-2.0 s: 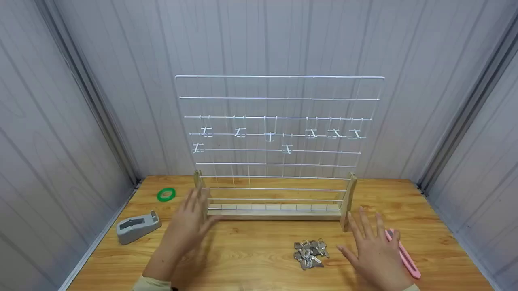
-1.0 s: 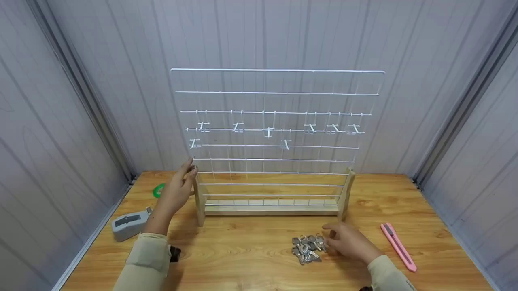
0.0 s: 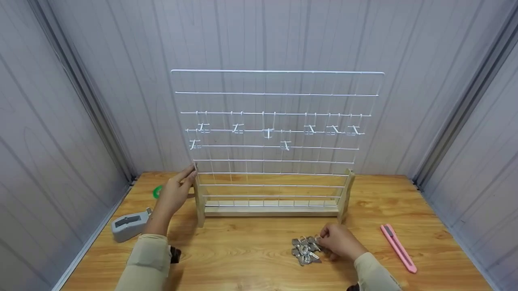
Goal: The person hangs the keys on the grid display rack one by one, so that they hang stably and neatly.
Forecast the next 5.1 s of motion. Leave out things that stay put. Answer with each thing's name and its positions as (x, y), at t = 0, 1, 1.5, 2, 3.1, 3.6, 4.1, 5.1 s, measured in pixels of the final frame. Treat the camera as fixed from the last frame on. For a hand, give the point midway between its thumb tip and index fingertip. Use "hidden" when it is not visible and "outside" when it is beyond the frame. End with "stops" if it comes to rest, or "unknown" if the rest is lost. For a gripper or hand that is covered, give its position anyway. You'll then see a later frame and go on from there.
metal key with ring: (319, 241) (318, 241) (314, 241) (312, 240) (233, 201) (204, 176) (198, 162) (195, 157)
right hand: (317, 241) (315, 241) (311, 240) (307, 231) (225, 187) (197, 159) (190, 150) (203, 155)

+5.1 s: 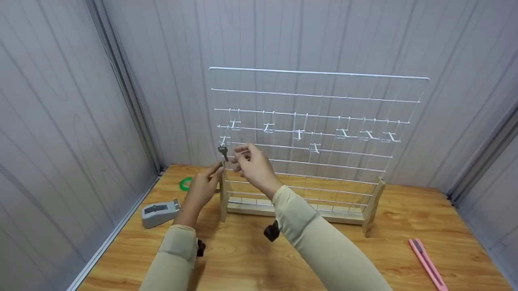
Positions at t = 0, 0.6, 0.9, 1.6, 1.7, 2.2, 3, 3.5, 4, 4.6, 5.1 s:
metal key with ring: hidden hidden hidden (328, 245) (328, 245) (326, 245) (324, 243) (325, 243) (317, 228) (301, 216) (273, 181)
right hand: (232, 151) (274, 180) (307, 198) (331, 244) (328, 245) (324, 245) (324, 246) (325, 238) (314, 225) (295, 214) (269, 179)

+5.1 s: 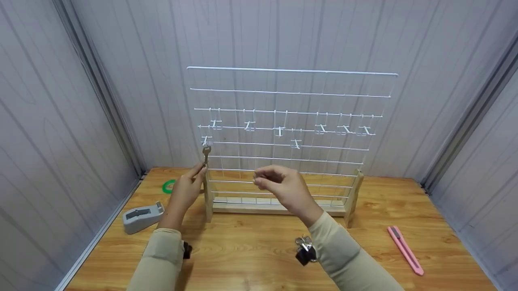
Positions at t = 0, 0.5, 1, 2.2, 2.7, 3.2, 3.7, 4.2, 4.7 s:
metal key with ring: (257, 179) (229, 145) (217, 131) (216, 136) stops
right hand: (252, 177) (222, 145) (211, 128) (233, 160) (291, 195) (308, 227) (306, 237) (304, 240) (301, 239)

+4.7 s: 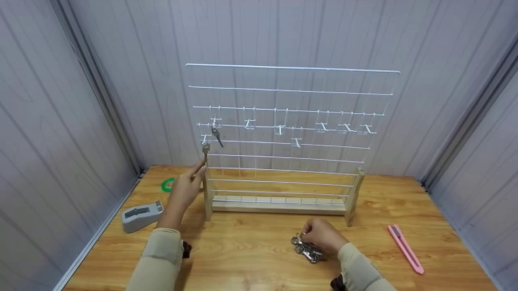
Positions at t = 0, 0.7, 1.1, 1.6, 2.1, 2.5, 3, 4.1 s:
metal key with ring: (303, 238) (300, 231) (295, 225) (280, 210) (259, 169) (250, 145) (249, 137) (247, 136)
right hand: (301, 238) (295, 227) (286, 217) (273, 199) (253, 159) (246, 135) (245, 127) (257, 145)

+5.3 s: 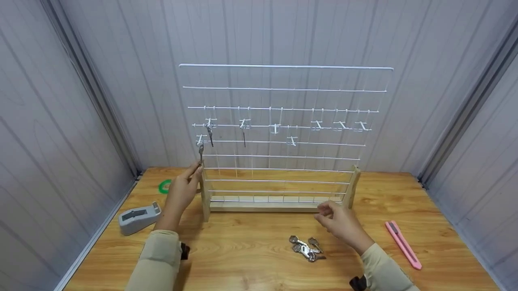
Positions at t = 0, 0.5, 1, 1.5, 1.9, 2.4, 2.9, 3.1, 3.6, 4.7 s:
brass-toned key with ring: (314, 243) (314, 243) (312, 243) (314, 241) (309, 239) (306, 231) (306, 225) (306, 223) (300, 225) (276, 170)
right hand: (313, 212) (312, 238) (310, 241) (312, 242) (307, 238) (305, 226) (305, 220) (303, 218) (298, 216) (272, 154)

